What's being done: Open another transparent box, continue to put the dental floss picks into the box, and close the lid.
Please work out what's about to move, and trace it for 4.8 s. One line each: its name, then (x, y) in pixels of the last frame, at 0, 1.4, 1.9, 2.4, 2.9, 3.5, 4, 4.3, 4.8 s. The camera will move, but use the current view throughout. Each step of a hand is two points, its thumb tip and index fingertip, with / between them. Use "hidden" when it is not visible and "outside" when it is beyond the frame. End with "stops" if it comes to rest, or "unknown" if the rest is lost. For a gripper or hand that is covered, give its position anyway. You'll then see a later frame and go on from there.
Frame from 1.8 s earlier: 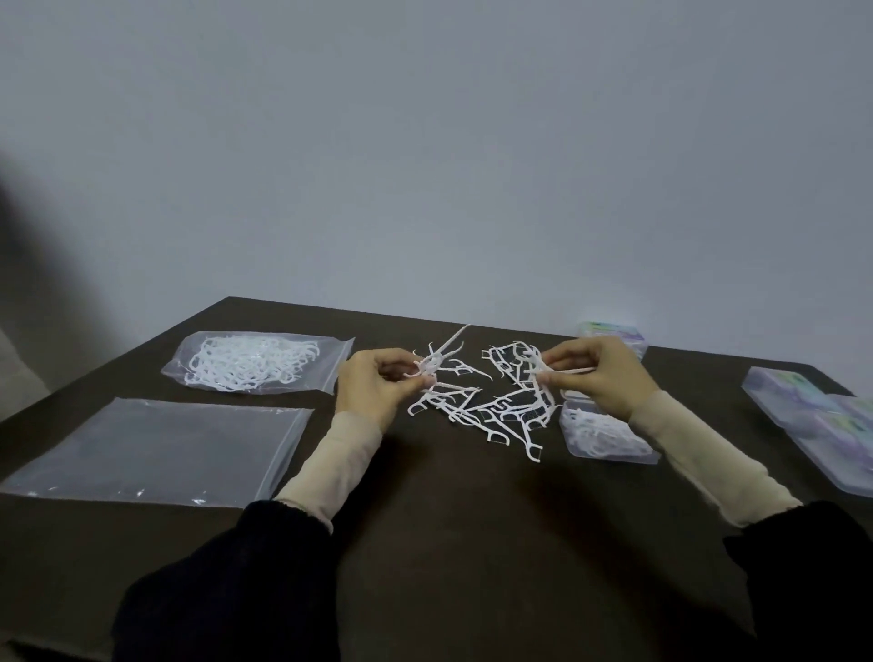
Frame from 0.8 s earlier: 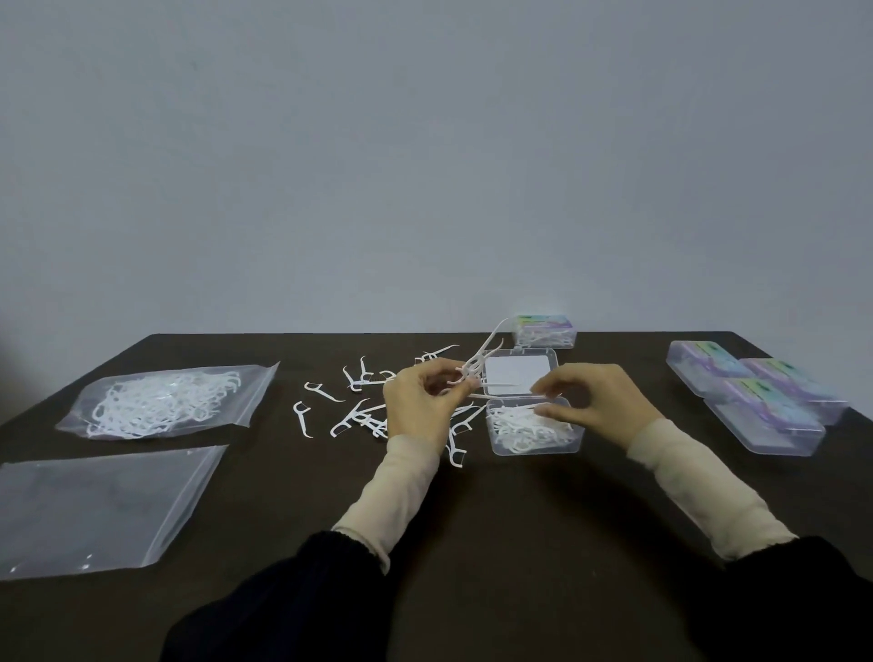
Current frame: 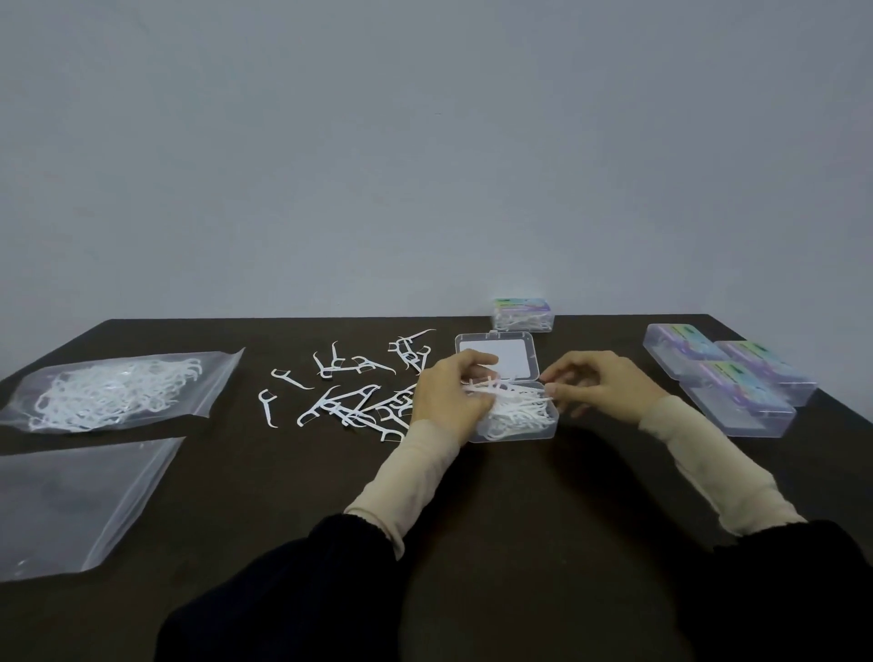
left hand: (483, 398)/(497, 362) (510, 394)/(497, 366) (435, 373)/(434, 350) (495, 370)/(459, 340) (485, 387)/(486, 359) (473, 386)/(488, 381) (477, 395)/(487, 391) (481, 394)/(486, 392) (494, 398)/(491, 378)
right hand: (543, 390)/(540, 380) (526, 396)/(527, 388) (528, 391)/(532, 375) (539, 386)/(533, 377) (548, 373)/(561, 354) (523, 391)/(516, 389) (534, 388)/(525, 384) (539, 380)/(530, 375) (549, 384)/(540, 381)

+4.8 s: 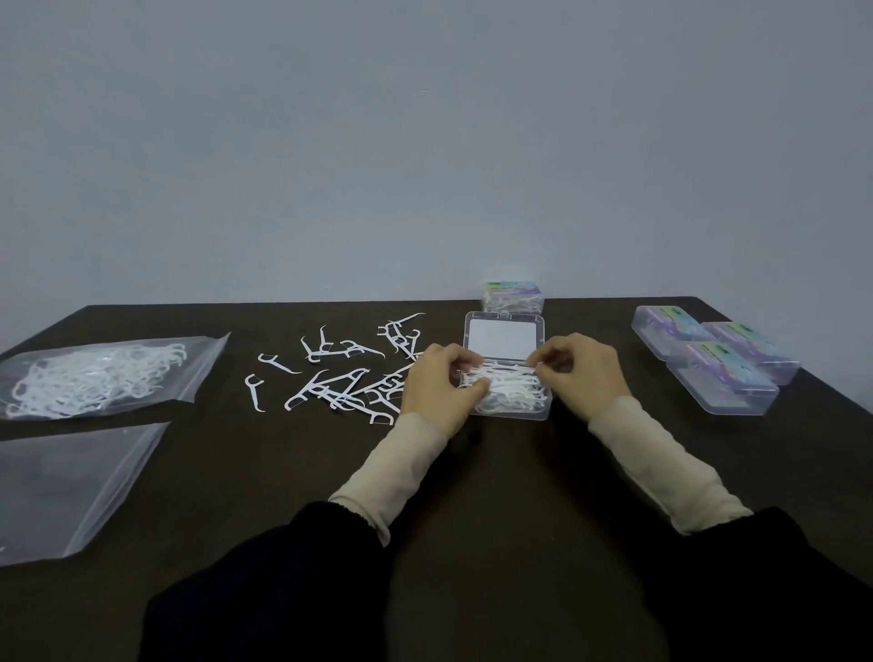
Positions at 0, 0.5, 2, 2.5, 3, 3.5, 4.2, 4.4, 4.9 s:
bunch of white floss picks: (502, 379) (484, 386) hidden hidden hidden hidden hidden hidden hidden
bunch of white floss picks: (366, 390) hidden (385, 388) (383, 382) (377, 333) (422, 335) (527, 373) (526, 376) (502, 381)
white floss pick: hidden hidden hidden hidden hidden hidden (541, 418) (541, 418) (529, 455)
left hand: (483, 380)/(481, 360) (425, 354)/(439, 355) (364, 382)/(361, 380) (361, 363)/(356, 370) (349, 339)/(347, 346) (405, 333)/(402, 344) (508, 351)/(503, 354) (507, 355)/(505, 351) (503, 357)/(503, 352)
right hand: (539, 365)/(530, 363) (496, 368)/(484, 367) (411, 386)/(412, 380) (410, 367)/(420, 371) (412, 327)/(416, 333) (506, 356)/(504, 352) (553, 371)/(550, 361) (551, 365)/(544, 353) (507, 449)/(528, 439)

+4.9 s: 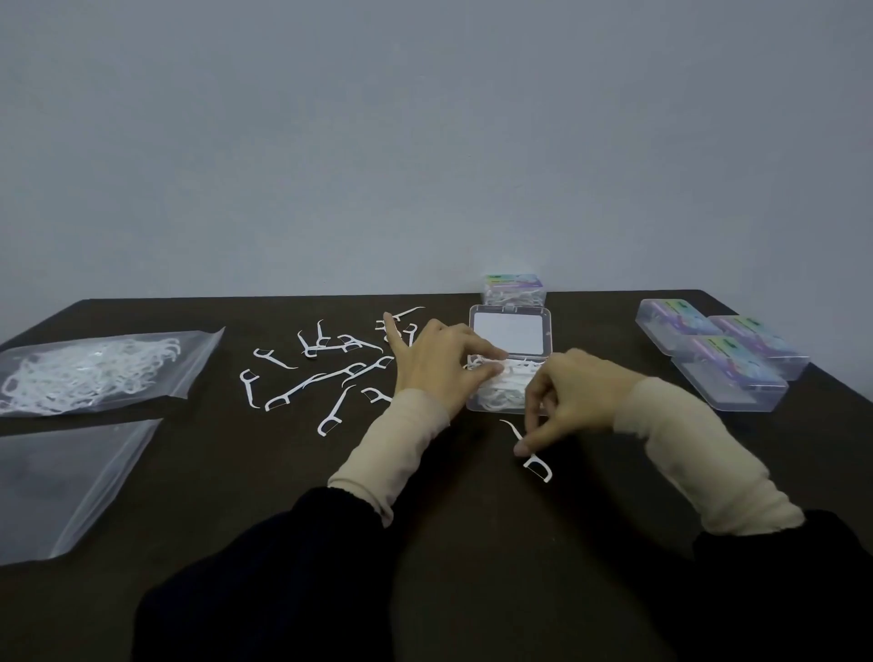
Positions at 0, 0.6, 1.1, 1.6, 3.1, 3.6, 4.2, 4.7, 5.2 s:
clear plastic box with pastel label: (510, 363) (510, 363) (510, 363) (511, 363) (504, 379) (506, 377) (502, 364) (505, 313) (507, 300)
white floss pick: (529, 455) (541, 414) (500, 361) hidden hidden hidden hidden hidden hidden
left hand: (503, 352)/(503, 346) (477, 350)/(491, 351) (446, 346)/(462, 326) (489, 325)/(460, 323) (486, 355)/(449, 340) (483, 356)/(448, 335) (490, 348)/(477, 337) (471, 346)/(475, 304) (471, 350)/(479, 309)
right hand: (507, 446)/(528, 436) (506, 399)/(516, 400) (514, 343)/(515, 335) (544, 318)/(520, 327) (526, 354)/(512, 337) (523, 352)/(511, 338) (500, 372)/(494, 345) (519, 335)/(506, 301) (511, 327)/(507, 296)

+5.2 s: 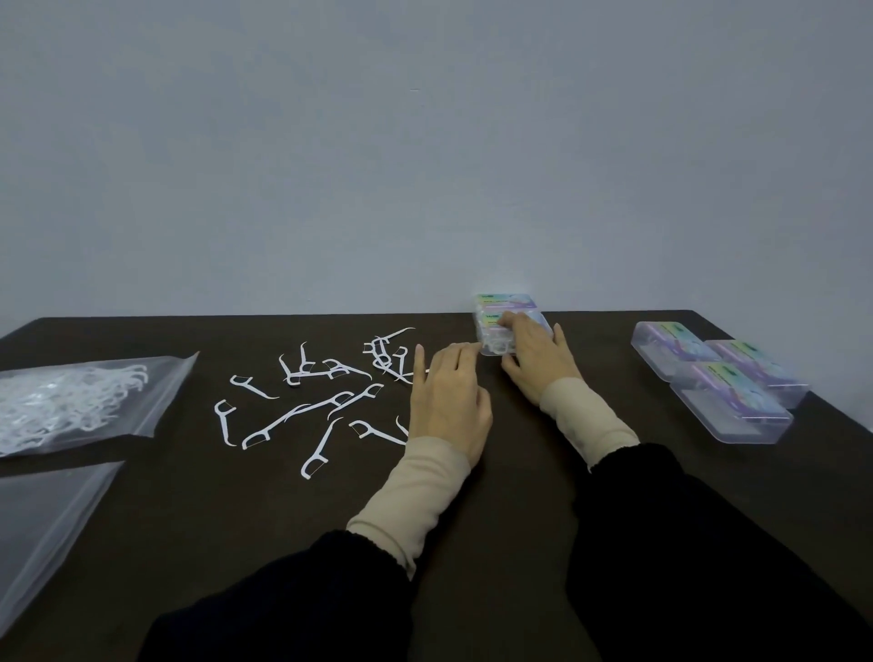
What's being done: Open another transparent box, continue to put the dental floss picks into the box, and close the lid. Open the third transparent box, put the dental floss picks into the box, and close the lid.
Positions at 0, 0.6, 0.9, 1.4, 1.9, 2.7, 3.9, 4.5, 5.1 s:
clear plastic box with pastel label: (670, 347) (682, 347) (630, 346) (573, 331) (491, 362) (491, 355) (503, 402) (515, 393) (515, 393)
left hand: (467, 380)/(474, 335) (472, 376)/(483, 328) (474, 376)/(487, 327) (498, 362)/(496, 345) (513, 359)/(474, 346) (504, 372)/(459, 352) (473, 443)/(445, 367) (291, 383)/(259, 362) (315, 382)/(336, 356)
right hand: (506, 351)/(501, 318) (598, 346)/(647, 305) (588, 357)/(626, 325) (552, 333)/(580, 310) (504, 352)/(494, 330) (516, 342)/(524, 316) (487, 369)/(475, 352) (395, 462)/(424, 398) (385, 395)/(366, 398)

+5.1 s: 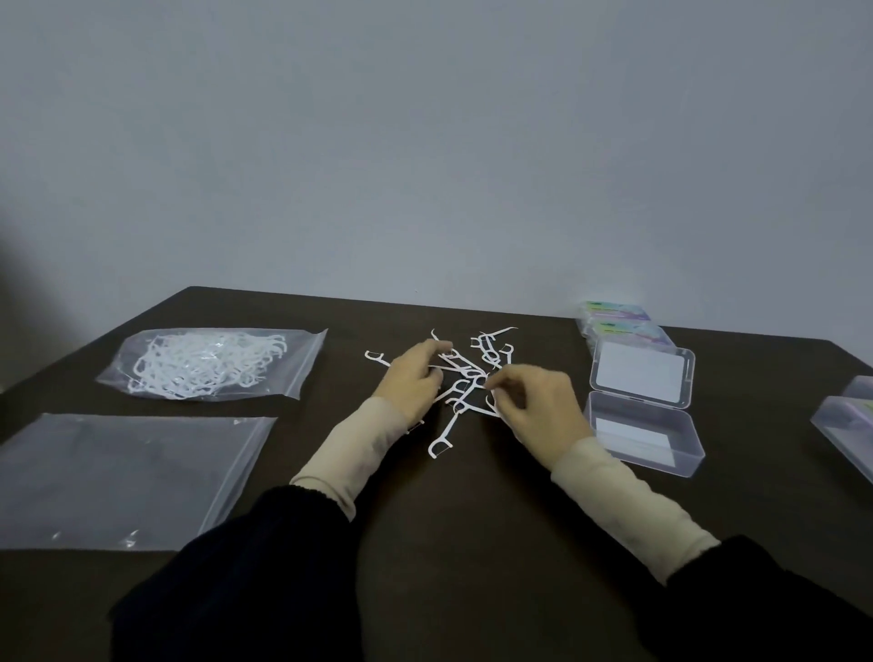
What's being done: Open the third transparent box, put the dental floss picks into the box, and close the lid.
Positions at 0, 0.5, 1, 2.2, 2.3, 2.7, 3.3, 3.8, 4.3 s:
bunch of white floss picks: (468, 377) (465, 376) (471, 389) (454, 394) (455, 394) (455, 394) (476, 380) (585, 361) (645, 405)
left hand: (431, 370)/(450, 347) (442, 351)/(461, 331) (423, 363)/(441, 355) (432, 408)/(428, 389) (428, 405)/(428, 390) (428, 383)/(428, 385) (438, 372)/(434, 374) (519, 364)/(514, 369) (513, 369)/(513, 375)
right hand: (502, 390)/(483, 390) (508, 350)/(487, 320) (519, 360)/(492, 358) (482, 404)/(478, 402) (485, 404)/(479, 402) (479, 403)/(477, 406) (488, 394)/(487, 390) (609, 375)/(605, 367) (643, 406)/(638, 400)

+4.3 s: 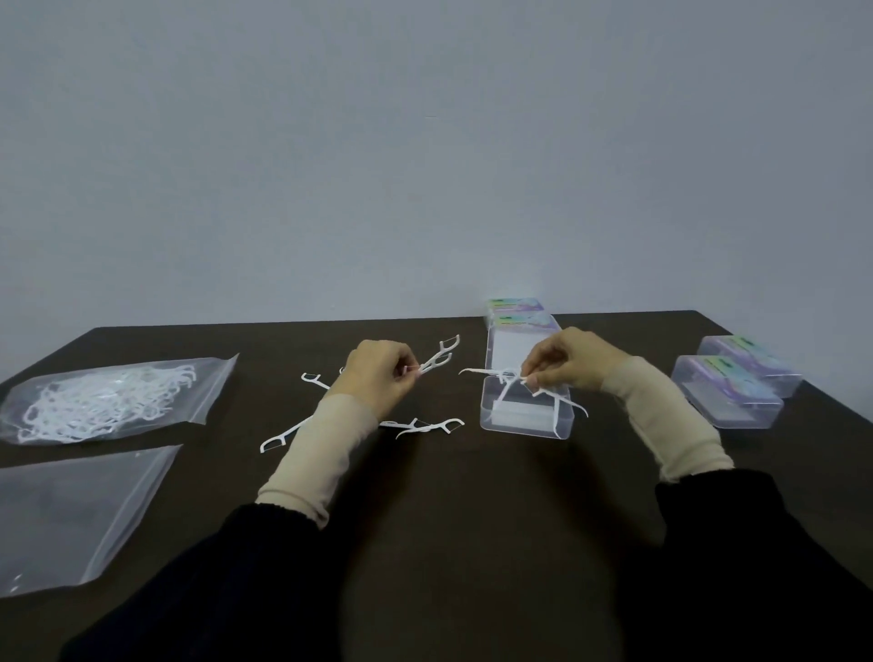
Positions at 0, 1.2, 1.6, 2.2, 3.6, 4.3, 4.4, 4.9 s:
bunch of white floss picks: (518, 382) (520, 406) (521, 400) (525, 404) (539, 408) stops
few white floss picks: (286, 434) (286, 434) (286, 434) (286, 434) (295, 425) (279, 402) (286, 405) (327, 413)
few white floss picks: (426, 427) hidden hidden hidden (416, 425) (407, 422) (403, 422) (397, 434)
left hand: (413, 367)/(414, 373) (473, 370)/(489, 356) (486, 379)/(490, 363) (481, 353)/(491, 343) (317, 408)/(314, 396) (281, 389)/(286, 402) (294, 388)/(297, 402) (347, 403)/(337, 401)
right hand: (526, 385)/(521, 379) (569, 409)/(568, 410) (571, 419)/(570, 408) (573, 345)/(569, 363) (428, 416)/(424, 408) (394, 402)/(401, 405) (383, 408)/(399, 403) (383, 419)/(389, 427)

